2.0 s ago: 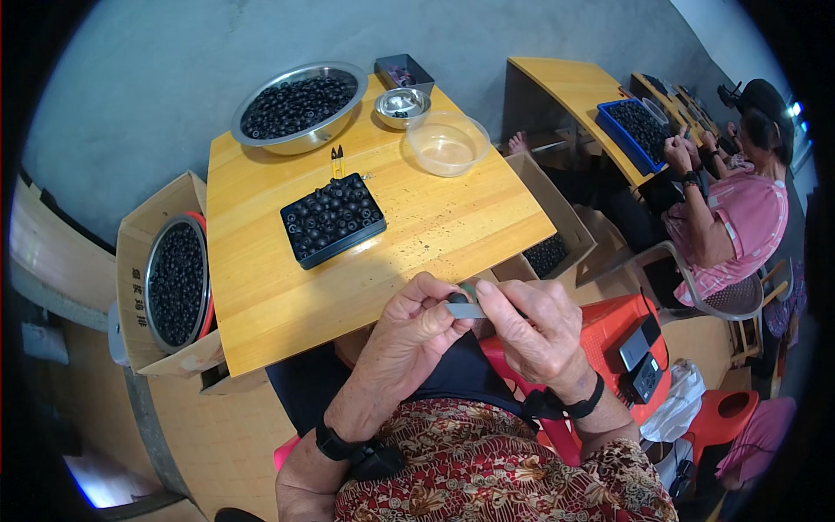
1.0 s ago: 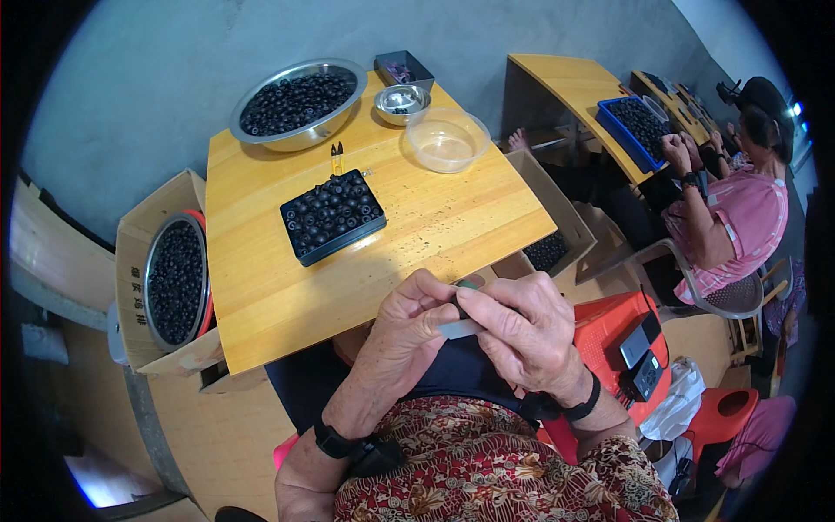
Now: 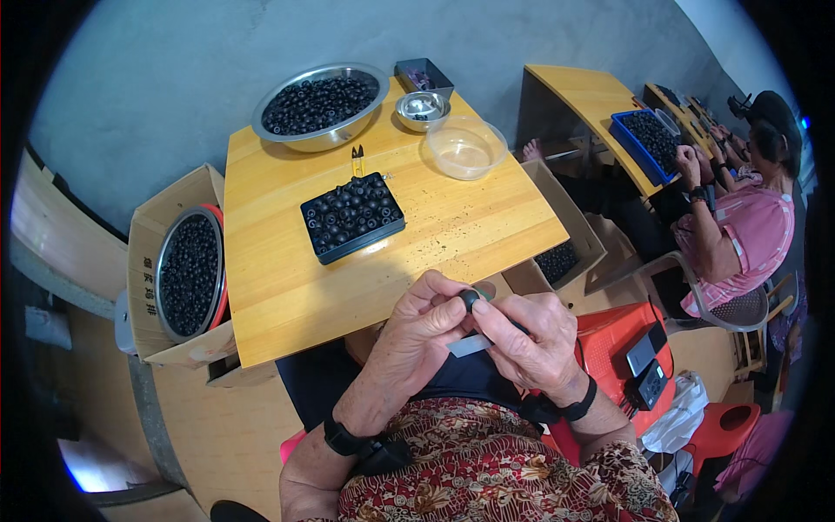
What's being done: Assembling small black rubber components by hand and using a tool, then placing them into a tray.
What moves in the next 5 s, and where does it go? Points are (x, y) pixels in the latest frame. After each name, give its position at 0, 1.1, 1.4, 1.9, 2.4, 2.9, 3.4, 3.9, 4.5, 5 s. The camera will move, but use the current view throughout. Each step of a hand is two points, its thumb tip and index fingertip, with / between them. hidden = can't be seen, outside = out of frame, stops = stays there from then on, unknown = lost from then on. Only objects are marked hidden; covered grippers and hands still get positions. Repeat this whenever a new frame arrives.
blue-handled utility knife: (478, 343) (490, 336) (475, 320) (472, 301) (473, 282) (487, 289) (489, 286) (489, 285) (481, 262) (479, 274)
small black rubber component: (470, 300) (475, 294) (464, 294) (220, 271) hidden hidden hidden hidden hidden hidden
small black rubber component: hidden hidden hidden hidden hidden hidden hidden hidden (421, 265) (447, 274)
left hand: (457, 305)/(456, 294) (453, 294)/(462, 290) (447, 292)/(456, 277) (208, 275)/(213, 263) (269, 219)/(270, 207) (348, 186)/(357, 177) (348, 203)/(358, 189) (348, 210)/(353, 197) (413, 270)/(414, 252) (443, 280)/(444, 264)
right hand: (492, 330)/(478, 305) (490, 322)/(485, 299) (484, 317)/(476, 290) (485, 304)/(476, 284) (475, 289)/(475, 272) (476, 290)/(476, 279) (480, 287)/(480, 278) (478, 288)/(479, 278) (466, 272)/(460, 247) (457, 285)/(457, 268)

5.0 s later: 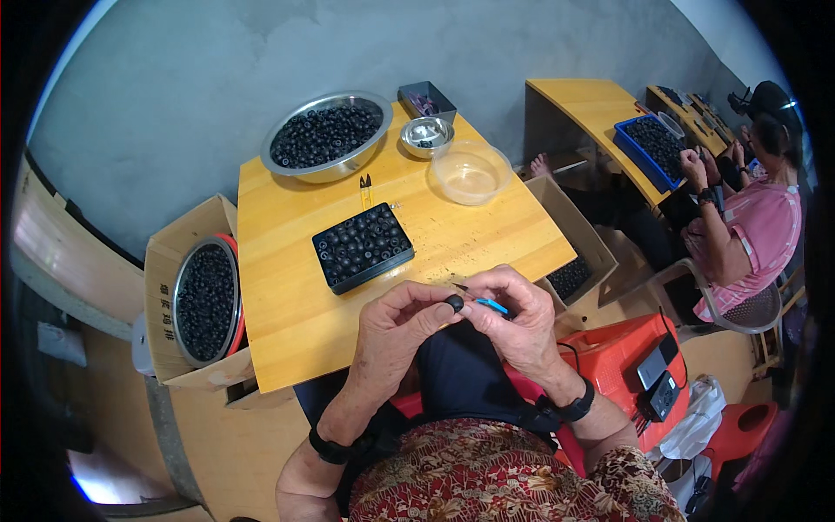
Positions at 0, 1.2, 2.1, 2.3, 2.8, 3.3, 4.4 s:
blue-handled utility knife: (485, 301) (484, 325) (513, 274) (507, 317) (503, 324) (477, 349) (472, 200)
small black rubber component: (454, 303) (467, 314) (469, 323) (472, 318) (464, 313) (467, 312) (440, 279)
left hand: (450, 309)/(451, 293) (457, 320)/(463, 305) (467, 331)/(463, 318) (462, 325)/(458, 310) (457, 321)/(455, 307) (458, 322)/(458, 309) (438, 288)/(437, 269)
right hand: (464, 313)/(463, 297) (494, 333)/(496, 310) (513, 294)/(518, 271) (487, 330)/(490, 293) (483, 333)/(485, 307) (485, 336)/(480, 311) (477, 204)/(476, 193)

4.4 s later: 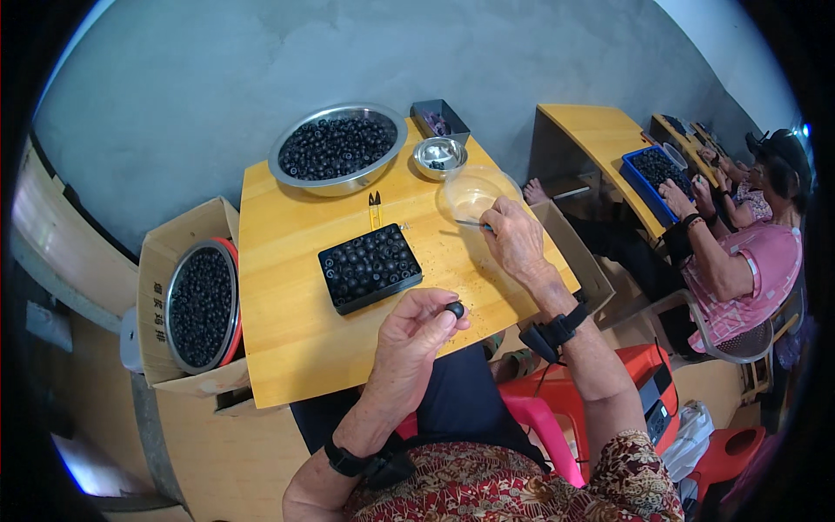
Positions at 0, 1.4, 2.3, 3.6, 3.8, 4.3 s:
blue-handled utility knife: (480, 226) (499, 318) (504, 304) (506, 227) (502, 234) (461, 278)
clear plastic bowl: (479, 198) (480, 228) stops
small black rubber component: (454, 311) (463, 317) (478, 321) (484, 244) stops
left hand: (450, 318)/(450, 300) (453, 322)/(452, 314) (460, 333)/(462, 325) (508, 449)/(517, 437) outside/(591, 493) outside
right hand: (485, 230)/(485, 220) (473, 330)/(471, 312) (488, 323)/(478, 311) (490, 232)/(492, 226) (487, 241)/(487, 235) (447, 282)/(446, 276)

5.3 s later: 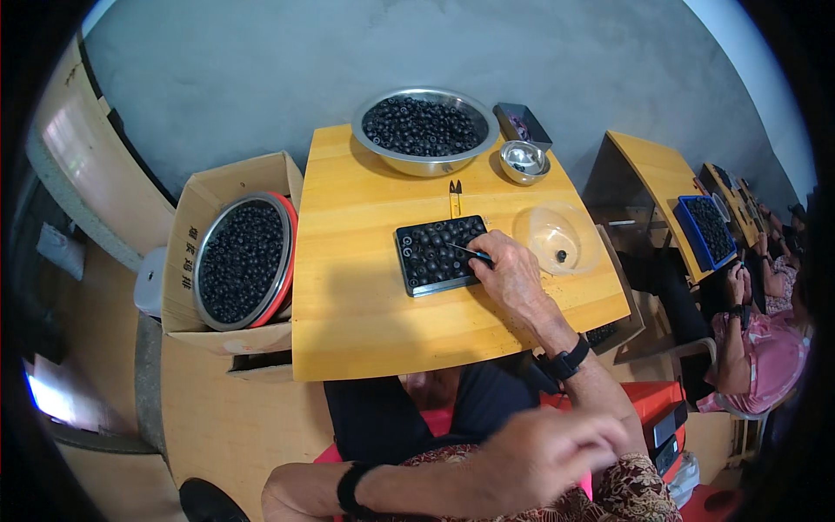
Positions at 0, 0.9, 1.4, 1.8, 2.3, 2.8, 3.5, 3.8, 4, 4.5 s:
blue-handled utility knife: (479, 256) (561, 357) (566, 384) (595, 358) (596, 367) (587, 367) (592, 364) (592, 344) (584, 359) (588, 361)
small black rubber component: hidden (531, 354) (543, 358) (545, 356) (552, 362) (561, 364) (561, 368) (555, 363) (556, 361) (562, 357)
left hand: (612, 464)/(625, 447) (512, 355)/(516, 340) (530, 366)/(535, 344) (534, 363)/(539, 344) (545, 369)/(542, 351) (544, 369)/(543, 355) (551, 373)/(553, 358) (547, 366)/(546, 352) (544, 361)/(544, 347) (550, 358)/(553, 347)
right hand: (480, 263)/(480, 252) (533, 372)/(537, 343) (546, 379)/(559, 362) (576, 361)/(586, 343) (568, 376)/(584, 350) (557, 379)/(569, 351) (568, 375)/(567, 360) (567, 365)/(565, 347) (561, 376)/(565, 351) (591, 368)/(604, 355)

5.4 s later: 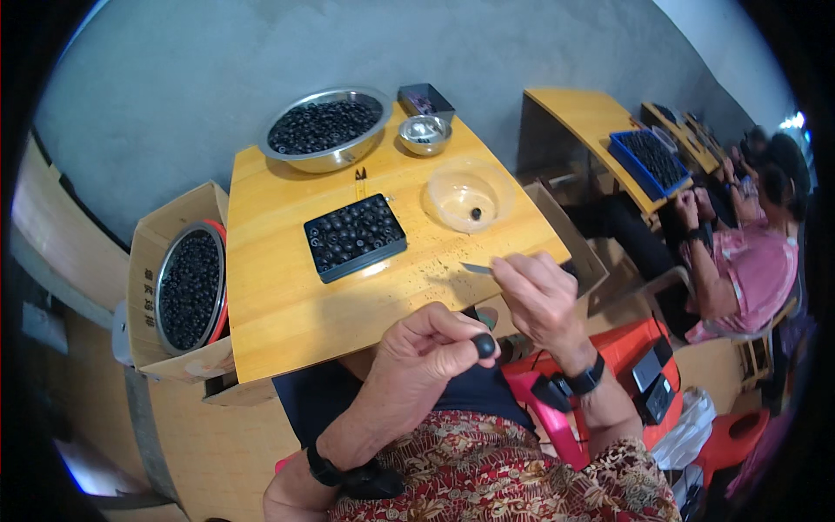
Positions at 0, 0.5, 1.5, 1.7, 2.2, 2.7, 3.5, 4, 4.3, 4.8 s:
blue-handled utility knife: (485, 270) (504, 317) (478, 345) (480, 349) (506, 308) (507, 307) (493, 336) (507, 311) (493, 311) (486, 215)
small black rubber component: (483, 346) (464, 314) (464, 314) (462, 311) (468, 316) (465, 313) (466, 313) (473, 307) (462, 307) (469, 203)
left hand: (468, 339)/(467, 329) (448, 321)/(454, 304) (452, 318)/(455, 304) (451, 318)/(454, 307) (464, 330)/(456, 311) (457, 325)/(453, 310) (456, 324)/(453, 308) (454, 317)/(456, 308) (448, 313)/(451, 304) (369, 232)/(370, 227)
right hand: (508, 283)/(501, 260) (485, 329)/(489, 291) (486, 340)/(476, 311) (484, 338)/(475, 313) (479, 331)/(479, 301) (481, 330)/(482, 298) (480, 333)/(477, 306) (479, 323)/(479, 294) (470, 325)/(467, 293) (471, 221)/(472, 202)

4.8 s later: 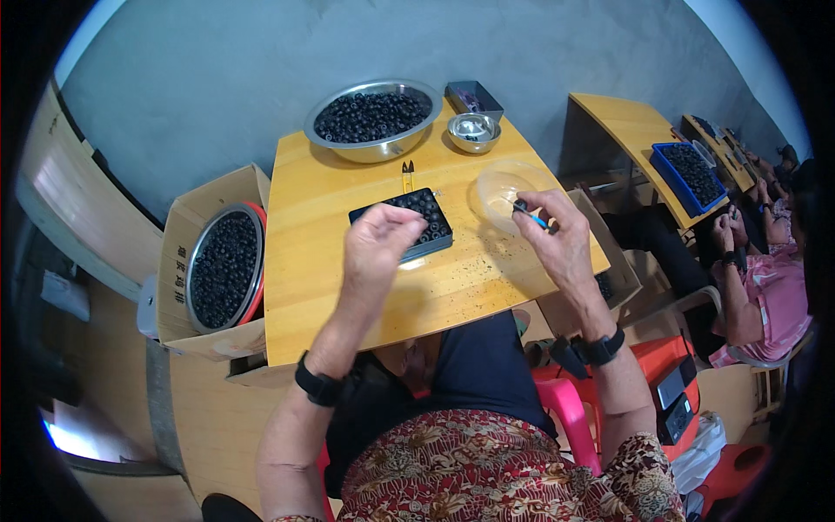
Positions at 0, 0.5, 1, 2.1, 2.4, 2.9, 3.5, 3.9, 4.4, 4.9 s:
blue-handled utility knife: (535, 218) (543, 221) (536, 238) (513, 320) (516, 311) (509, 321) (515, 301) (511, 304) (506, 282) (531, 301)
small black rubber component: (521, 205) (510, 191) stops
small black rubber component: hidden hidden hidden (484, 310) (493, 297) (494, 294) (494, 300) (497, 296) (500, 320) (497, 298)
left hand: (420, 226)/(421, 221) (380, 216)/(385, 208) (395, 211)/(392, 208) (484, 316)/(476, 270) (485, 309)/(482, 282) (487, 304)/(492, 286) (480, 301)/(490, 289) (481, 303)/(493, 294) (487, 319)/(495, 308) (486, 308)/(483, 294)
right hand: (520, 223)/(522, 204) (532, 224)/(533, 211) (524, 244)/(522, 233) (502, 327)/(500, 301) (503, 320)/(503, 290) (510, 321)/(508, 293) (522, 312)/(531, 292) (522, 319)/(525, 296) (531, 300)/(526, 278) (502, 315)/(508, 290)

